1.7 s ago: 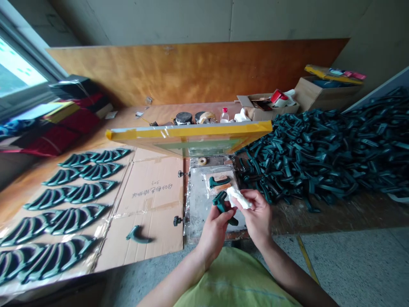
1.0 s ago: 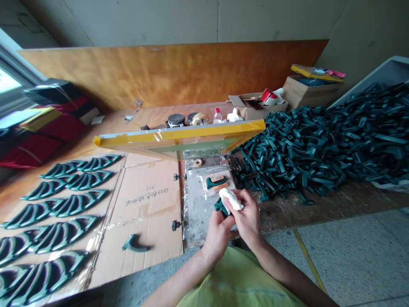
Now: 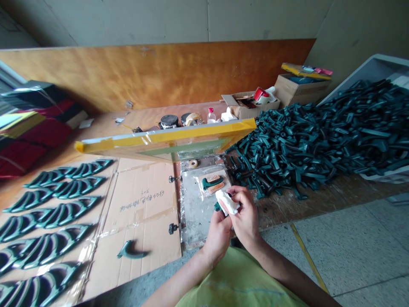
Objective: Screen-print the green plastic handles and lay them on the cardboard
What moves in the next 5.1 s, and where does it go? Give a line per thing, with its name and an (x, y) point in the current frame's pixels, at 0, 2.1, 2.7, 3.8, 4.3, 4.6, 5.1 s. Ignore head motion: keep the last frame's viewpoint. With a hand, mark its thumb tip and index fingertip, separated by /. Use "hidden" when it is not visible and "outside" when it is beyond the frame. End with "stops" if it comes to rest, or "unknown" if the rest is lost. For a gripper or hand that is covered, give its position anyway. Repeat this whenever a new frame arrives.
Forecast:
screen-printing frame with yellow tape: (176, 143) (176, 143) (176, 143) (183, 144) (205, 203) stops
small squeegee: hidden hidden hidden hidden (201, 156) (204, 164) (211, 183)
green plastic handle: (219, 207) hidden (245, 194) (253, 172) hidden hidden hidden

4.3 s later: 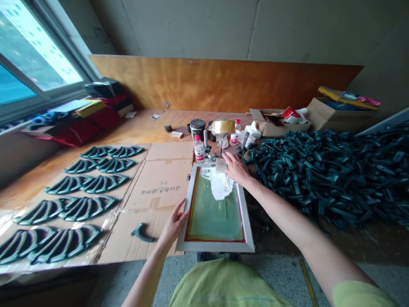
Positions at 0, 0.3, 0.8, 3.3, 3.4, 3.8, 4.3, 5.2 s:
screen-printing frame with yellow tape: (217, 209) (216, 208) (215, 208) (214, 149) (214, 149) (218, 149) (217, 170) (215, 207)
small squeegee: (221, 163) (222, 171) (225, 192) hidden hidden hidden (222, 163) (221, 188)
green plastic handle: hidden hidden hidden (248, 188) (229, 188) (221, 190) hidden hidden
left hand: (189, 210)/(185, 200) (189, 211)/(186, 203) (190, 211)/(187, 204) (180, 191)/(176, 201) (179, 176)/(180, 185) (168, 147)/(176, 154) unknown
right hand: (226, 170)/(222, 156) (222, 174)/(222, 172) (231, 191)/(225, 194) (252, 193)/(248, 189) (236, 191)/(230, 189) (222, 196)/(218, 187) (244, 172)/(242, 166) (228, 188)/(223, 191)

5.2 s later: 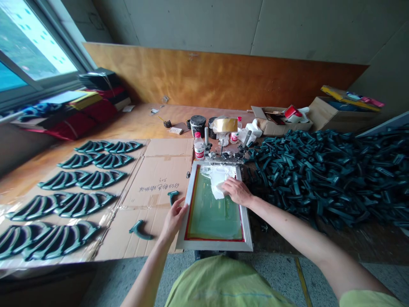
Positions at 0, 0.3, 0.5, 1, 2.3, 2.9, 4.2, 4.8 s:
screen-printing frame with yellow tape: (215, 206) (217, 206) (218, 197) (220, 148) (220, 148) (218, 195) (216, 206) (222, 147)
small squeegee: (222, 187) (222, 165) (224, 156) (224, 156) (224, 156) (224, 156) (224, 168) hidden
green plastic handle: hidden hidden hidden (223, 186) (166, 202) stops
left hand: (188, 204)/(186, 199) (186, 201)/(183, 193) (176, 183)/(184, 184) (192, 174)/(198, 176) (169, 159)/(173, 169) (173, 181)/(183, 184) (187, 202)/(185, 194) (185, 165)/(192, 169)
right hand: (228, 187)/(224, 190) (223, 170)/(218, 159) (236, 155)/(235, 146) (229, 191)/(229, 189) (230, 191)/(225, 188) unknown

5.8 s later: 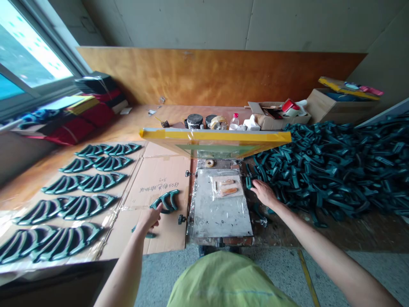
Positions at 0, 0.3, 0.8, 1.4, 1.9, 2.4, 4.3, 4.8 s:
screen-printing frame with yellow tape: (216, 143) (216, 143) (215, 195) (215, 202) (215, 202) hidden (216, 147) (216, 147)
small squeegee: hidden hidden (222, 153) (223, 178) (224, 185) (222, 151) hidden hidden
green plastic handle: (251, 183) (223, 185) hidden hidden hidden hidden (151, 209) (154, 210)
green plastic handle: hidden hidden hidden hidden hidden hidden (253, 181) (241, 183)
left hand: (166, 198)/(164, 211) (156, 154)/(167, 155) (167, 187)/(178, 187) (186, 208)/(185, 202) (186, 208)/(185, 203) unknown
right hand: (250, 188)/(246, 185) (227, 188)/(223, 187) (245, 177)/(241, 174) (228, 179)/(224, 182) (228, 184)/(223, 187) (236, 151)/(234, 142) (255, 184)/(255, 182) (244, 185)/(242, 179)

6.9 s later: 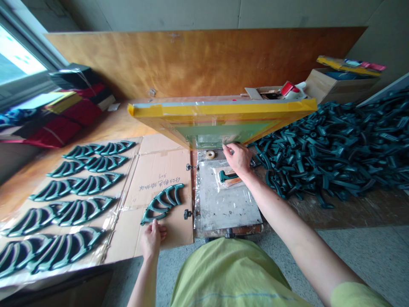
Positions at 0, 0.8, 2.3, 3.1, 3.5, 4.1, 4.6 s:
screen-printing frame with yellow tape: (220, 126) (220, 126) (224, 183) (220, 192) (219, 192) (222, 190) (222, 121)
small squeegee: hidden hidden (223, 142) (226, 162) (230, 171) (222, 148) hidden
left hand: (157, 219)/(161, 226) (157, 219)/(161, 226) (178, 172)/(187, 175) (192, 196)/(191, 192) (192, 196)/(191, 192) (183, 188)/(185, 183) (164, 136)/(175, 141)
right hand: (224, 145)/(225, 150) (224, 145)/(225, 150) (260, 144)/(257, 137) (228, 164)/(226, 164) (232, 172)/(230, 175) (224, 152)/(214, 139) (237, 173)/(236, 167)

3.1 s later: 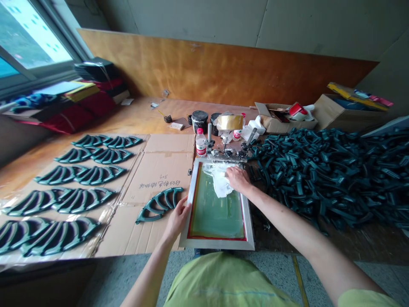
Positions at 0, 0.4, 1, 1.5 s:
screen-printing frame with yellow tape: (218, 205) (217, 204) (218, 205) (226, 147)
small squeegee: (228, 174) (230, 184) (226, 161) hidden
left hand: (190, 204)/(190, 198) (190, 204)/(190, 198) (184, 196)/(185, 190) (175, 147)/(184, 151)
right hand: (229, 176)/(227, 176) (232, 185)/(230, 188) (227, 164)/(219, 150) (237, 186)/(236, 180)

